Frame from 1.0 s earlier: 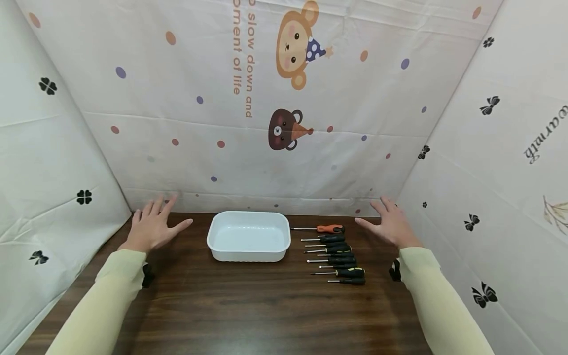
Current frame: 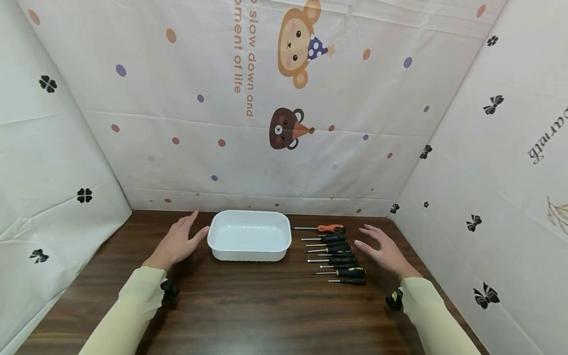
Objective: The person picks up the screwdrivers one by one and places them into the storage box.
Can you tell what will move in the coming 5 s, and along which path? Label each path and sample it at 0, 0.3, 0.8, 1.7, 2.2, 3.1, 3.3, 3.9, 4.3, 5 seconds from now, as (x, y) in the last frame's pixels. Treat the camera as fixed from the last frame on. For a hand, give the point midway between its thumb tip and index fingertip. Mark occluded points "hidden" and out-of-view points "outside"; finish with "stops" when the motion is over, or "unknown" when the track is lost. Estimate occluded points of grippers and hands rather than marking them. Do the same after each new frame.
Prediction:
left hand: (201, 221) (205, 221) (209, 225) stops
right hand: (362, 238) (360, 246) (359, 254) (360, 274) (361, 280) (361, 284) (360, 284) (360, 285) stops

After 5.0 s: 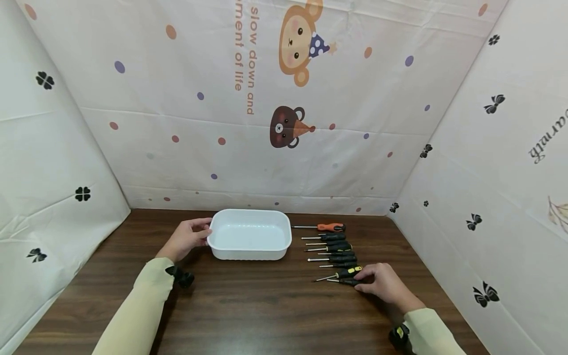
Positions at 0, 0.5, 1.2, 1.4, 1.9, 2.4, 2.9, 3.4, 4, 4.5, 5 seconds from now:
small black screwdriver: (346, 281) (345, 279) (340, 269) (337, 265) (326, 256) (311, 243) (298, 233) (286, 228) (274, 219) (265, 216) (259, 218)
right hand: (358, 287) (356, 285) (353, 273) (349, 269) (337, 259) (323, 247) (309, 236) (296, 231) (282, 221) (273, 218) (266, 218)

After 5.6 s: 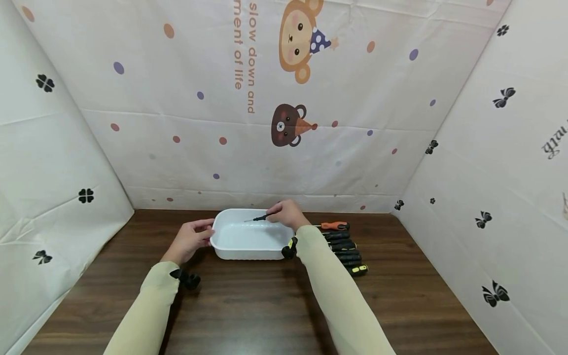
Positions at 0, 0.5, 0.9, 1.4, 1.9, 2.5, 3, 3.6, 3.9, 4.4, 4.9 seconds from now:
small black screwdriver: (260, 219) (258, 221) (258, 223) (259, 225) (258, 226) stops
right hand: (267, 218) (264, 221) (264, 223) (266, 225) (267, 227) (267, 231) (268, 231) (269, 231) (268, 227) (274, 224) (287, 223)

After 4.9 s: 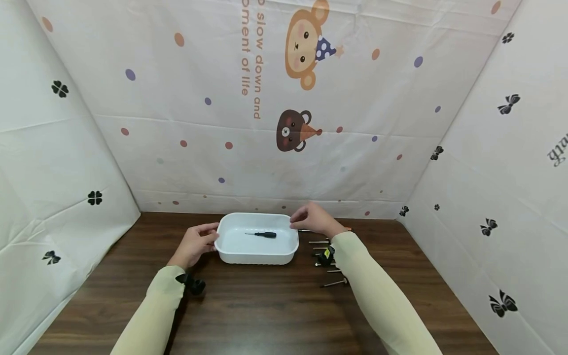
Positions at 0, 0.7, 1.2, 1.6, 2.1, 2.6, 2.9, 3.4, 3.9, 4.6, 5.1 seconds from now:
right hand: (292, 227) (309, 234) (320, 248) (329, 257) (344, 265) (353, 268) (359, 270) (364, 272) (364, 277) (364, 280) (364, 281)

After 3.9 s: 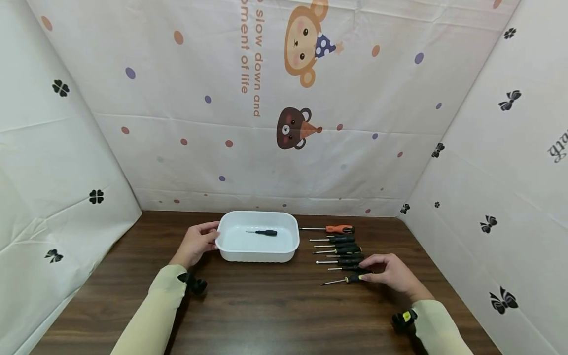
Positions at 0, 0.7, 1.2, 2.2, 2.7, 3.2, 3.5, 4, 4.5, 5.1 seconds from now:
black and yellow screwdriver: (351, 278) (349, 276) (348, 275) (348, 276) (345, 273) (341, 267) (338, 263) (330, 254) (320, 245) (311, 239)
right hand: (364, 275) (364, 278) (364, 280) (363, 283) (361, 279) (356, 271) (352, 267) (344, 258) (335, 249) (325, 243)

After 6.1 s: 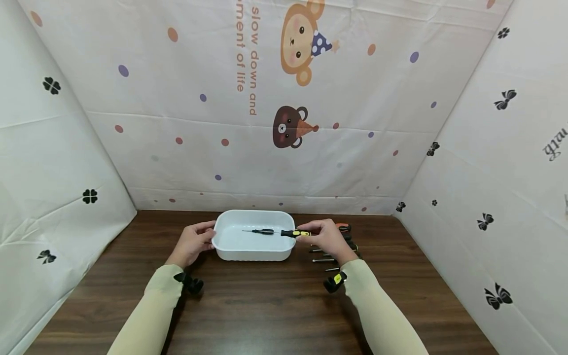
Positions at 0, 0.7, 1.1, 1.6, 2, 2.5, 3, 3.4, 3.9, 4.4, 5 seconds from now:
black and yellow screwdriver: (285, 233) (272, 232) (267, 231) (263, 232) (261, 232) (259, 233) stops
right hand: (299, 237) (284, 233) (279, 233) (273, 233) (270, 233) (268, 235) (269, 236) stops

